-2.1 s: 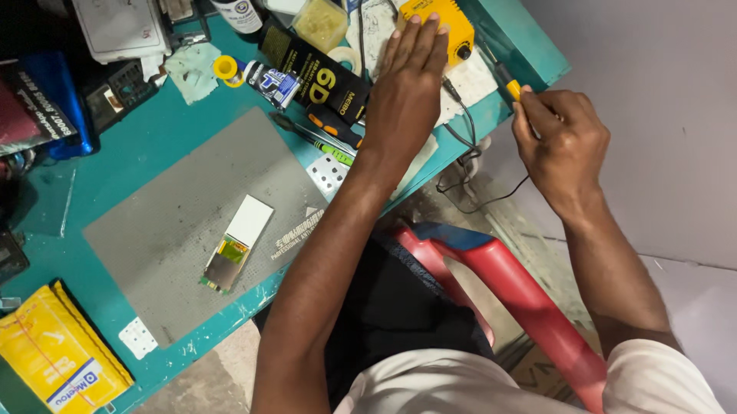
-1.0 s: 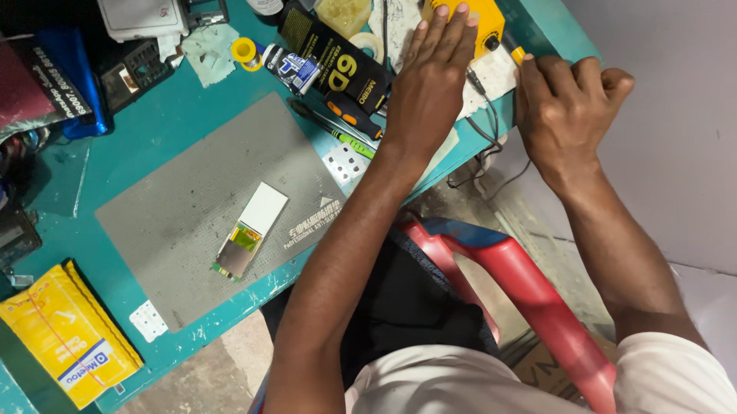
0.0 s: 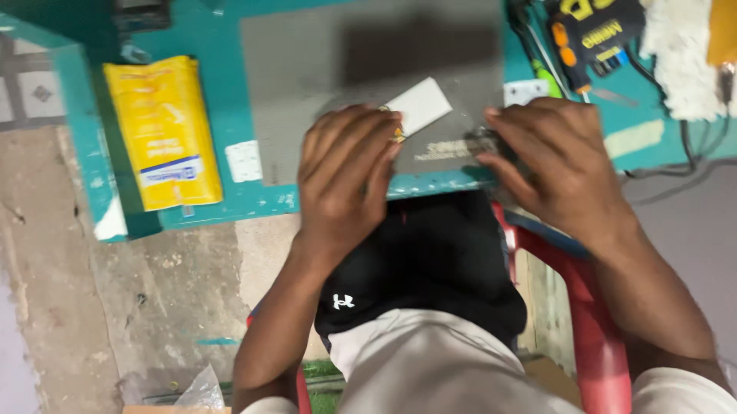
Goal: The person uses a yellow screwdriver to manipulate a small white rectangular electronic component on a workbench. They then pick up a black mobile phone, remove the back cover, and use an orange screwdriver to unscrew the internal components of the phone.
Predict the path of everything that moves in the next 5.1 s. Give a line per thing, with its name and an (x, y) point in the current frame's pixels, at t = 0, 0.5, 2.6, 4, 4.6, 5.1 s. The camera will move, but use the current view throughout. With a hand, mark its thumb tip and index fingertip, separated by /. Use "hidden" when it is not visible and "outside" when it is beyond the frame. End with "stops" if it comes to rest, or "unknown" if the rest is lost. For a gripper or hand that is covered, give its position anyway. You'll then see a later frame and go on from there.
black mobile phone: hidden hidden hidden (353, 141) (390, 178) (392, 178)
black phone back cover: hidden hidden hidden (365, 146) (406, 183) (403, 179)
left hand: (403, 150)/(402, 118) (366, 173)/(335, 129) outside (369, 165)/(345, 104) (412, 211)/(382, 144) (413, 213)/(381, 147)
right hand: (486, 157)/(495, 110) (426, 133)/(409, 53) outside (386, 190)/(368, 129) (426, 215)/(413, 175) (424, 211)/(414, 175)

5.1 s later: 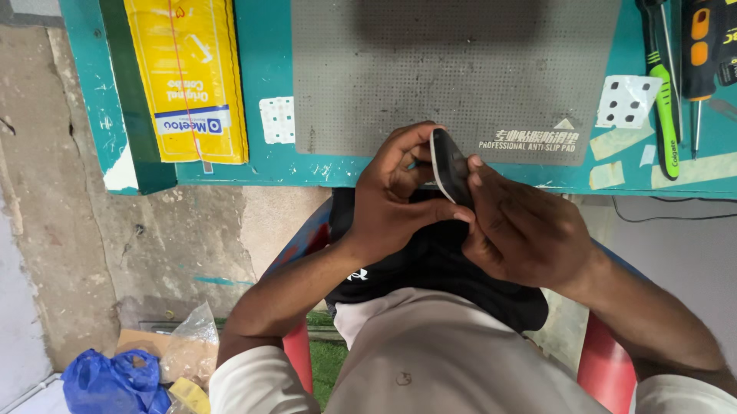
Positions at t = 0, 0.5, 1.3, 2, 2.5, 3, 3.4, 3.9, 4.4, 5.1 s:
black mobile phone: (447, 169) (448, 169) (447, 165) (455, 167) (451, 170) (441, 186) (438, 182) (428, 174) (421, 152) (421, 130)
black phone back cover: (459, 173) (458, 173) (457, 168) (464, 171) (461, 172) (453, 188) (480, 173) (523, 46) (527, 18) (527, 18)
orange and black screwdriver: (699, 53) (699, 53) (699, 53) (699, 53) (699, 53) (699, 53) (699, 53) (699, 53) (699, 53) outside
left hand: (462, 211)/(440, 130) (462, 212)/(437, 133) (466, 208)/(438, 136) (468, 210)/(444, 132) (465, 215)/(439, 135) (456, 223)/(427, 149) (445, 224)/(432, 144) (426, 211)/(405, 125) (424, 182)/(397, 119) (423, 167)/(380, 101)
right hand: (475, 211)/(477, 173) (481, 208)/(471, 175) (468, 209)/(470, 176) (474, 212)/(479, 176) (469, 220)/(476, 176) (464, 213)/(469, 181) (521, 157)/(523, 137) (606, 19)/(615, 47) (724, 60)/outside (731, 80)/outside

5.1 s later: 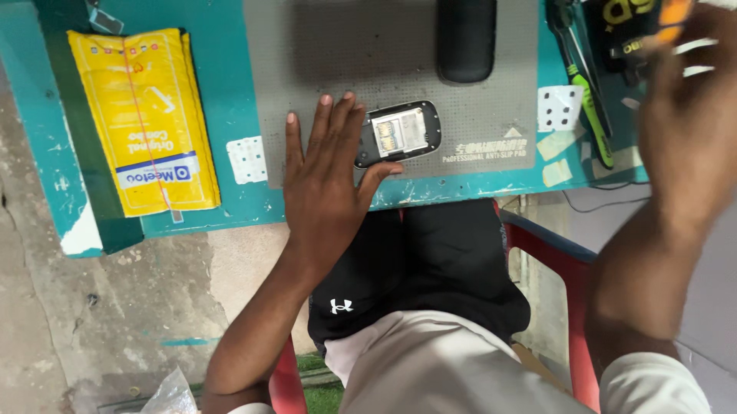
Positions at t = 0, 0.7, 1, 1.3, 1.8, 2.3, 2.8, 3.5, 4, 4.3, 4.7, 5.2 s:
black mobile phone: (396, 133) (404, 108) (406, 98) (407, 93) (402, 95) (403, 95) (401, 110) (390, 117) (388, 120) (390, 118) (393, 116) (409, 113)
black phone back cover: (465, 34) (465, 34) (465, 34) (465, 34) (465, 34) (465, 34) (465, 34) (465, 34) (465, 34) (465, 34) (465, 34) (484, 31)
orange and black screwdriver: (673, 21) (558, 87) (550, 104) (539, 105) (506, 77) (490, 88) (495, 98) (488, 88) (485, 90) (487, 87) (496, 76) (475, 93)
left hand: (401, 168)/(355, 108) (395, 159)/(358, 102) (396, 156)/(357, 99) (395, 154)/(359, 96) (393, 154)/(356, 96) (394, 153)/(357, 95) (396, 154)/(358, 99) (395, 157)/(355, 102) (394, 155)/(354, 101) (393, 155)/(354, 101) (394, 154)/(354, 99) (422, 60)/(458, 15)
right hand: (656, 72)/(662, 58) (514, 121)/(633, 64) (509, 125)/(620, 90) (496, 130)/(589, 99) (490, 99)/(512, 46) (470, 109)/(495, 64) (475, 120)/(516, 78) (466, 127)/(493, 74) (457, 128)/(508, 67) (461, 134)/(516, 69) (465, 125)/(523, 61) (460, 122)/(490, 91)

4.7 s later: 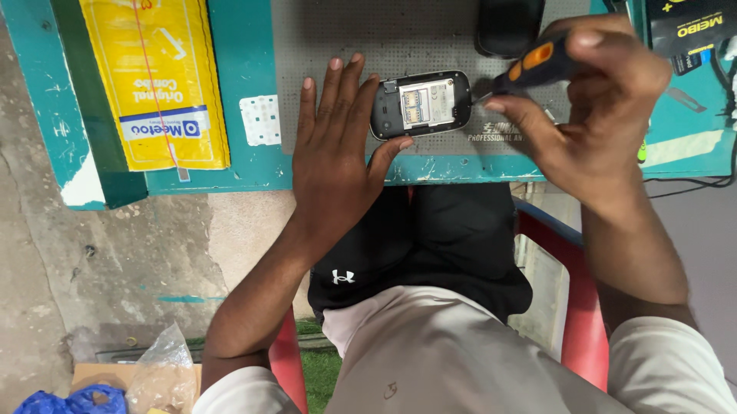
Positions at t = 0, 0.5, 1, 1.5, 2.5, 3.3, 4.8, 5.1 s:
black mobile phone: (420, 105) (444, 105) (444, 105) (444, 105) (440, 93) (446, 87) (440, 86) (440, 87)
black phone back cover: (508, 23) (513, 9) (420, 13) (300, 18) stops
orange and black screwdriver: (538, 64) (515, 83) (546, 63) (546, 49) (540, 57) (554, 46) (542, 56) (619, 48)
left hand: (410, 143)/(370, 81) (447, 41)/outside unknown
right hand: (492, 116)/(577, 49) (490, 114)/(539, 83) (502, 99)/(590, 54) (506, 91)/(594, 40) (500, 105)/(566, 22) (506, 92)/(586, 11) (511, 98)/(582, 33) (531, 83)/(687, 26)

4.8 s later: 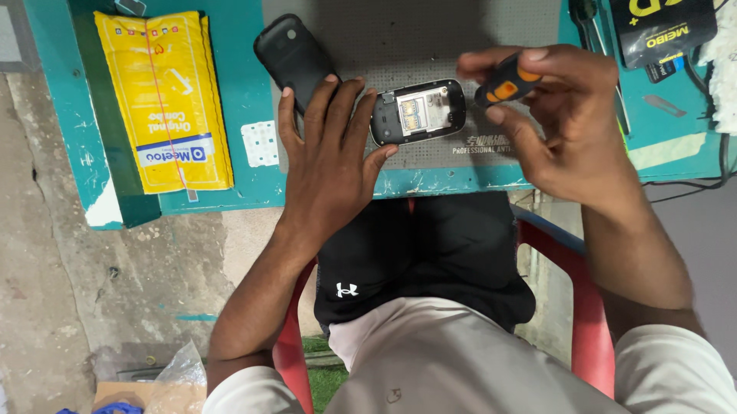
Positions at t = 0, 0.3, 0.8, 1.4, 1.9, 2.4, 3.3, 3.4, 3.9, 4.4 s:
orange and black screwdriver: (507, 82) (574, 72) (536, 103) (536, 101) (529, 107) (489, 99) (498, 79) (489, 92) (489, 100) (494, 79)
right hand: (487, 118)/(534, 62) (505, 104)/(622, 53) (481, 124)/(582, 86) (480, 125)/(580, 86) (477, 128)/(570, 91) (459, 132)/(499, 75) (478, 113)/(508, 58) (490, 121)/(498, 77) (467, 139)/(512, 77) (479, 117)/(512, 54)

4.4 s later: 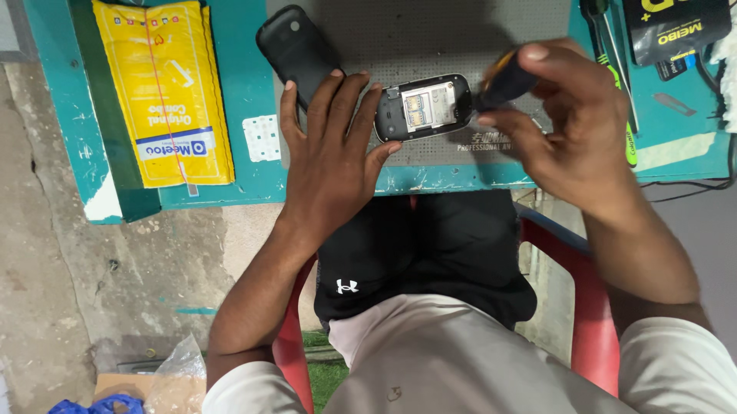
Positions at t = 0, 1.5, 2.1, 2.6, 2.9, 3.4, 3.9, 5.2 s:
orange and black screwdriver: (504, 80) (504, 100) (518, 89) (501, 98) (517, 89) (522, 96) (555, 50) (514, 60)
right hand: (487, 118)/(526, 56) (491, 138)/(531, 78) (485, 129)/(542, 59) (492, 141)/(533, 76) (496, 134)/(549, 68) (492, 137)/(555, 71) (505, 97)/(598, 14) (485, 95)/(535, 35)

